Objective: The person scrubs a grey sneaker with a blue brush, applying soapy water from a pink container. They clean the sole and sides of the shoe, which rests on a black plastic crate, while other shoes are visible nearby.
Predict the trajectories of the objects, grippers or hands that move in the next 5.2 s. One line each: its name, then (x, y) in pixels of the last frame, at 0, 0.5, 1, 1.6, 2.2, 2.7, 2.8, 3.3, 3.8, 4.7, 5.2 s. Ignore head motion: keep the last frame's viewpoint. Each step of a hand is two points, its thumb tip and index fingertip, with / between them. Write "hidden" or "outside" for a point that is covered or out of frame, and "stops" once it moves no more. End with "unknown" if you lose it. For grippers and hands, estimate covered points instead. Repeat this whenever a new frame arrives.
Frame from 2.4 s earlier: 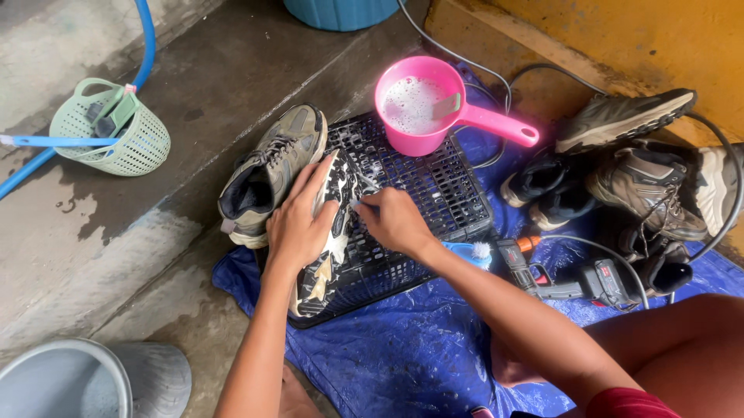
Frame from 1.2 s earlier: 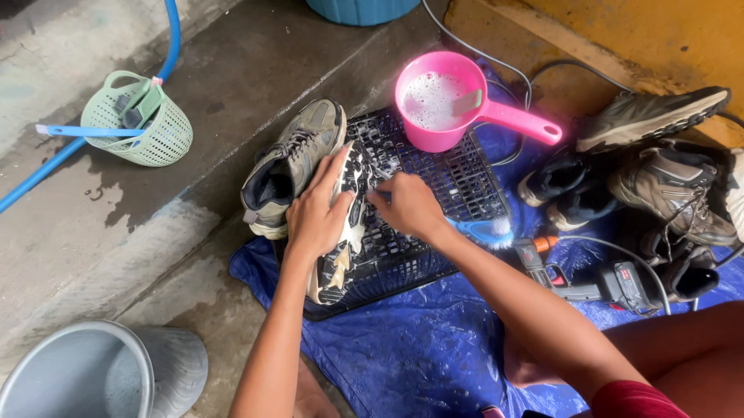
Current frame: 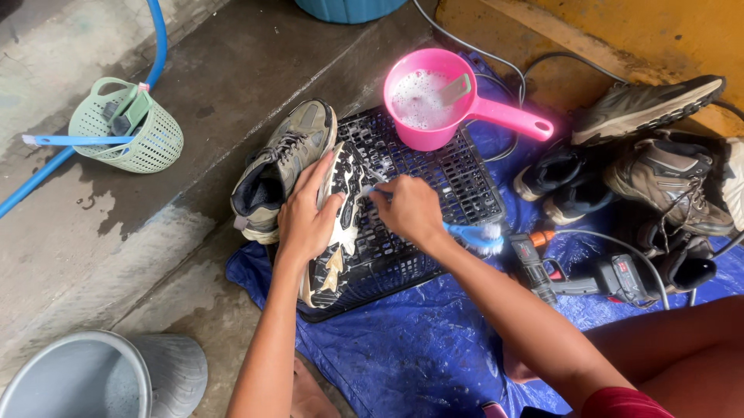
blue double-ended scrub brush: (442, 224) (443, 212) (442, 208) (440, 223) (440, 220) (440, 219) (439, 221) (439, 222) (439, 219) (438, 208) (439, 211)

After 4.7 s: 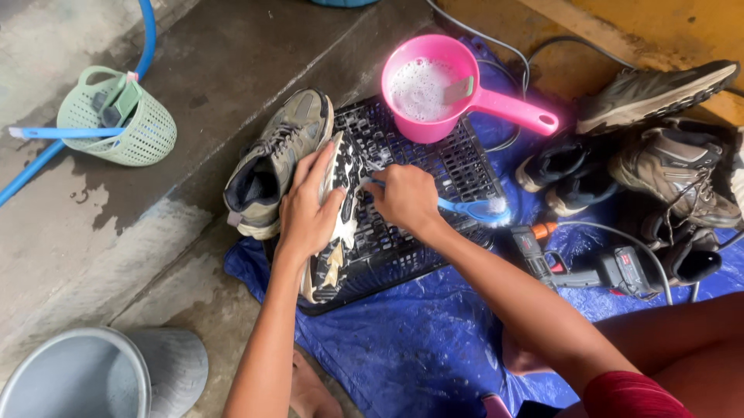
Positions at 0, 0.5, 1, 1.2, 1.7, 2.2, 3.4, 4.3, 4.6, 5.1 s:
blue double-ended scrub brush: (439, 202) (440, 206) (441, 205) (437, 218) (436, 227) (440, 216) (442, 181) (444, 161) (441, 157) (441, 148)
right hand: (371, 190)/(374, 179) (368, 195)/(372, 187) (369, 190)/(372, 184) (364, 205)/(365, 196) (363, 217)/(363, 204) (368, 212)/(368, 208) (370, 178)/(370, 170) (373, 172)/(377, 166) (373, 168)/(376, 160) (383, 181)/(385, 168)

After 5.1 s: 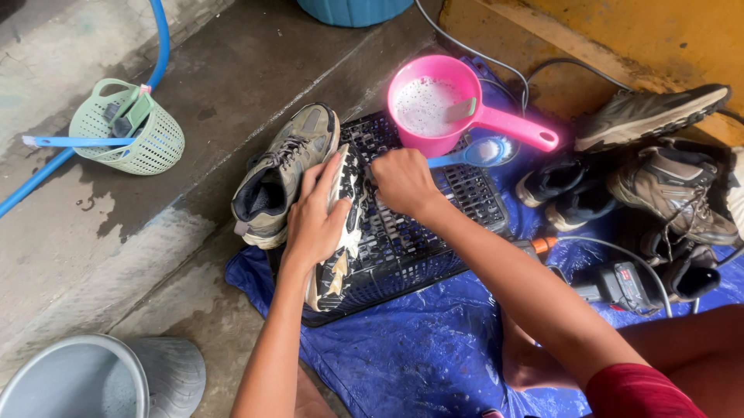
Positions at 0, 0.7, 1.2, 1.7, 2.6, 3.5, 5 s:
grey sneaker with black and white sole: (338, 228) (341, 197) (337, 186) (333, 177) (322, 173) (376, 207) (358, 171)
blue double-ended scrub brush: (442, 161) (493, 128) (452, 142) (405, 126) (425, 186) (501, 169) (441, 233)
left hand: (348, 202)/(341, 154) (335, 205)/(305, 127) (329, 204)/(297, 134) (329, 160)/(291, 114) (276, 161)/(240, 138) (363, 242)/(322, 232) (362, 243)/(354, 167)
right hand: (385, 192)/(388, 180) (429, 124)/(431, 109) (375, 112)/(369, 98) (393, 84)/(394, 41) (338, 186)/(345, 138) (417, 127)/(426, 107) (364, 232)/(357, 226)

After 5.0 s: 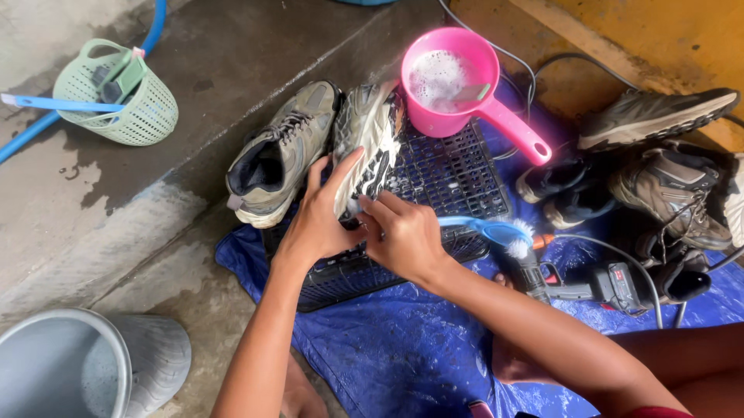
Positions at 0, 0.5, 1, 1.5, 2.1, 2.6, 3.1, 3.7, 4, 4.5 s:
blue double-ended scrub brush: (448, 221) (449, 210) (442, 209) (440, 210) (440, 213) (442, 220) (438, 216) (435, 219) (429, 212) (428, 224)
left hand: (364, 227)/(361, 146) (364, 227)/(358, 145) (361, 225)/(354, 147) (361, 227)/(355, 148) (364, 228)/(354, 149) (364, 229)/(353, 147) (353, 242)/(354, 152) (347, 248)/(348, 153) stops
right hand: (368, 216)/(361, 209) (371, 223)/(365, 218) (361, 215)/(353, 207) (355, 220)/(355, 213) (350, 220)/(355, 208) (362, 223)/(359, 214) (364, 221)/(360, 220) (362, 219)/(354, 217) (349, 218)/(344, 208) (356, 225)/(339, 204)

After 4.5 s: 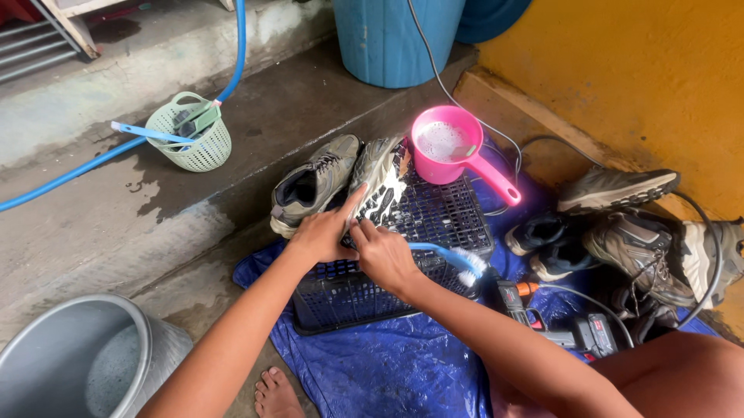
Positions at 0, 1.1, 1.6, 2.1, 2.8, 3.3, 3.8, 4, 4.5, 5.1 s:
blue double-ended scrub brush: (423, 246) (426, 245) (431, 225) (431, 237) (433, 228) (434, 237) (434, 231) (435, 231) (434, 233) (434, 238)
right hand: (365, 242)/(353, 223) (362, 238)/(356, 236) (365, 239)/(364, 236) stops

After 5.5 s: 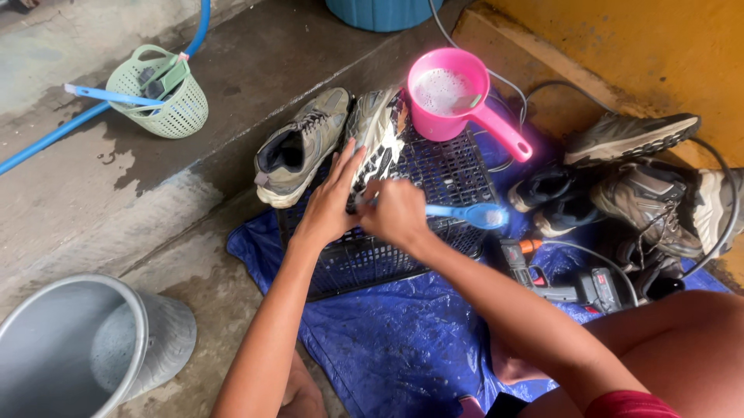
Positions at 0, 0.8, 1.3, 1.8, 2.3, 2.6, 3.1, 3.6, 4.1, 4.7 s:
blue double-ended scrub brush: (437, 210) (440, 204) (441, 207) (438, 208) (444, 205) (443, 210) (443, 213) (446, 181) (450, 180) (451, 173)
right hand: (363, 208)/(367, 202) (368, 213)/(371, 206) (368, 213)/(371, 207) (363, 217)/(365, 210) (369, 198)/(375, 191) (374, 194)/(378, 191) (374, 197)/(373, 190) (372, 185)/(370, 181) (377, 189)/(377, 184) (380, 187)/(381, 182)

